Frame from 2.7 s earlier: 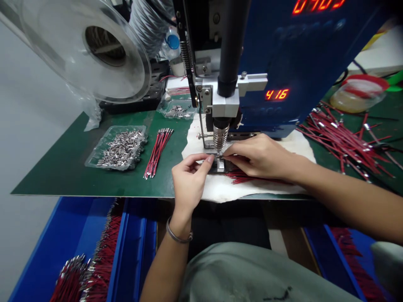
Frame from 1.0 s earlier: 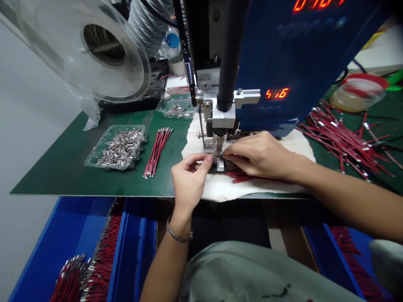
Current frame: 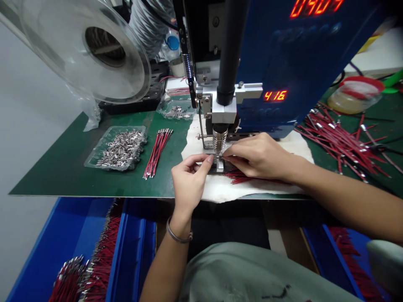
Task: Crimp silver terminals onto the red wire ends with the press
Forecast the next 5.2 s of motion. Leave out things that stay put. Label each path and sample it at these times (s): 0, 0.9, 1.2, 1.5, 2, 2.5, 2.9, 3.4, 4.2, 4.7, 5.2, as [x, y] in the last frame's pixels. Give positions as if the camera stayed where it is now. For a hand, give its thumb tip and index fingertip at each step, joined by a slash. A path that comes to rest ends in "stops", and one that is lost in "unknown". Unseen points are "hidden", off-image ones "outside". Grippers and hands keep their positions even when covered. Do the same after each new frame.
red wire: [222, 157] [237, 183] [231, 187] [213, 190] [156, 170] [160, 141] hidden hidden hidden hidden hidden
silver terminal: [216, 156] [228, 181] [218, 187] [185, 162] hidden hidden hidden hidden hidden hidden hidden
left hand: [213, 157]/[211, 159] [250, 194]/[252, 202] [250, 192]/[250, 199] [215, 193]/[217, 193] [158, 166]/[155, 167] [158, 146]/[152, 149] [160, 147]/[154, 152] [160, 147]/[152, 151] [130, 147]/[125, 146] [128, 144]/[125, 145] [124, 140]/[122, 138]
right hand: [230, 158]/[228, 160] [239, 186]/[243, 187] [240, 204]/[235, 189] [247, 187]/[255, 188] [243, 198]/[256, 190] [244, 212]/[247, 197] [258, 228]/[249, 202] [256, 228]/[249, 200] [257, 209]/[254, 188] unknown

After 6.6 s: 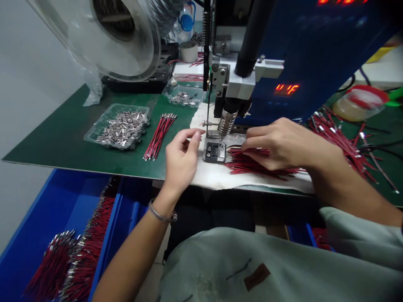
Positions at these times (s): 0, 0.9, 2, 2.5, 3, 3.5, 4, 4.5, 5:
red wire: [238, 150] [229, 145] [227, 147] [227, 147] stops
silver terminal: [203, 132] [217, 139] [219, 142] stops
left hand: [202, 134]/[206, 135] [216, 136]/[215, 137] [218, 139]/[213, 141] [218, 139]/[214, 142] stops
right hand: [251, 151]/[247, 155] [234, 144]/[234, 148] [229, 146]/[228, 151] [229, 147]/[228, 150] [229, 145]/[228, 149] stops

